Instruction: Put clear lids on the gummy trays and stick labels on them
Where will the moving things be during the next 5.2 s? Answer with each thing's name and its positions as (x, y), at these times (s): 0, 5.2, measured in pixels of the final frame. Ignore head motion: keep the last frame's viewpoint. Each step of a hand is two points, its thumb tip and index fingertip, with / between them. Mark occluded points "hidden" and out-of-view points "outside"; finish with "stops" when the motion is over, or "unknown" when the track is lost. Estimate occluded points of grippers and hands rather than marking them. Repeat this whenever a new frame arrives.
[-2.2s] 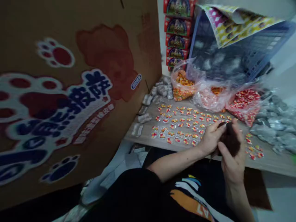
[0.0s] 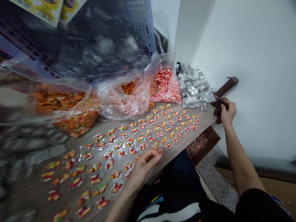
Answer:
left hand: (162, 155)/(159, 161) (84, 143)/(97, 146)
right hand: (223, 106)/(223, 103) (138, 37)/(140, 35)

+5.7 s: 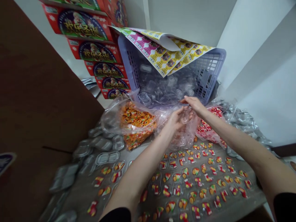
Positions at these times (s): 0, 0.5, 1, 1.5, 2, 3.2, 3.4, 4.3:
stack of clear plastic lids: (186, 113) (174, 126) (180, 132) (182, 141) (204, 175) (254, 180) (249, 171) (253, 165)
left hand: (185, 106)/(188, 105) (176, 118)/(179, 117) (178, 121)/(184, 121) (182, 132)/(184, 127) (202, 160)/(212, 161) (252, 168)/(260, 169) (249, 161)/(257, 162) (247, 151)/(253, 155)
right hand: (183, 95)/(181, 103) (192, 113)/(195, 109) (185, 129)/(182, 122) (181, 135)/(181, 130) (213, 169)/(212, 163) (274, 181)/(273, 175) (283, 185)/(281, 178) (262, 169)/(261, 168)

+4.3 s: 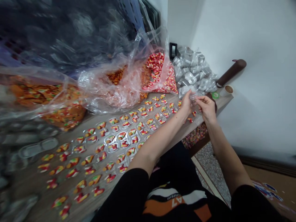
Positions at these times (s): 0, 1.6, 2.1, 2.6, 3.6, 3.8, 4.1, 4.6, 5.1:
stack of clear plastic lids: (194, 100) (157, 137) (107, 191) outside (101, 187) (115, 171) (123, 164) (143, 161) (150, 157)
left hand: (190, 90)/(196, 92) (151, 130)/(161, 127) (79, 206)/(98, 196) outside (98, 172)/(110, 165) (113, 158)/(124, 151) (123, 150)/(133, 145) (143, 147)/(152, 144) (152, 146)/(158, 141)
right hand: (196, 99)/(198, 99) (201, 118)/(205, 117) (112, 166)/(115, 155) (84, 192)/(100, 180) (225, 122)/(226, 123) (217, 114)/(219, 115) (205, 119)/(204, 117) (202, 126)/(199, 126) (208, 119)/(208, 119)

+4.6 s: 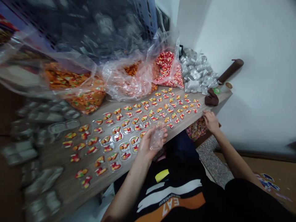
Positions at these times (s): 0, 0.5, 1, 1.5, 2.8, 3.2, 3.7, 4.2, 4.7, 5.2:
stack of clear plastic lids: (157, 138) (163, 135) (162, 136) (160, 136) (158, 133) (159, 133) (157, 134) (158, 133) (170, 127) (182, 122)
clear plastic lid: hidden (208, 111) (209, 100) (198, 103) (199, 102) stops
left hand: (157, 126)/(164, 124) (164, 126)/(169, 124) (164, 126)/(169, 125) (161, 126)/(165, 125) (159, 123)/(164, 123) (160, 123)/(165, 122) (157, 124)/(163, 124) (158, 123)/(163, 123) (171, 116)/(176, 117) (182, 113)/(186, 116)
right hand: (204, 117)/(202, 117) (210, 110)/(211, 110) (211, 99)/(211, 99) (198, 99)/(198, 100) (199, 105)/(198, 99) (199, 104)/(199, 99) (198, 106)/(198, 100) (197, 107)/(196, 99) (197, 106)/(197, 96) (185, 117)/(185, 113)

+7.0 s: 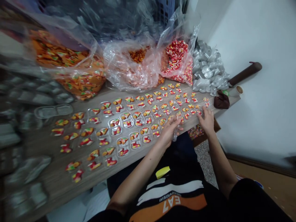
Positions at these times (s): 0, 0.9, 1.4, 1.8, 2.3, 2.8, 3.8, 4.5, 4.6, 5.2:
stack of clear plastic lids: (176, 131) (173, 132) (172, 133) (177, 131) (182, 126) (177, 126) (175, 130) stops
left hand: (183, 118)/(182, 120) (178, 120)/(179, 121) (177, 121)/(178, 121) (183, 118)/(185, 119) (186, 113)/(191, 116) (181, 114)/(186, 116) (178, 117)/(183, 118) stops
right hand: (198, 113)/(202, 106) (193, 119)/(198, 108) (194, 117)/(199, 106) (199, 113)/(202, 103) (199, 103)/(199, 104) (199, 98)/(195, 95) (194, 103)/(191, 95) (192, 106)/(191, 96) stops

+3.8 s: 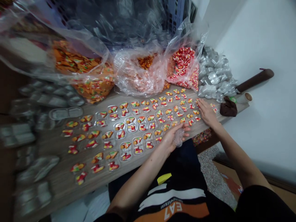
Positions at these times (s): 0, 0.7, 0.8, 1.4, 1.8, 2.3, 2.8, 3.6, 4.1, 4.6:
stack of clear plastic lids: (179, 137) (177, 137) (178, 137) (177, 137) (179, 138) (184, 137) (184, 140) (189, 139) stops
left hand: (182, 124)/(188, 125) (181, 125)/(187, 126) (181, 124)/(187, 125) (180, 124)/(186, 125) (183, 125)/(188, 126) (194, 133)/(197, 129) (192, 130)/(196, 127) (196, 130)/(196, 123) stops
right hand: (199, 109)/(196, 101) (197, 113)/(196, 102) (197, 111)/(196, 102) (197, 111)/(197, 101) (200, 109)/(200, 100) (191, 119)/(186, 113) (208, 115)/(207, 115) (201, 128)/(197, 120) (194, 129)/(193, 117) (199, 129)/(201, 116)

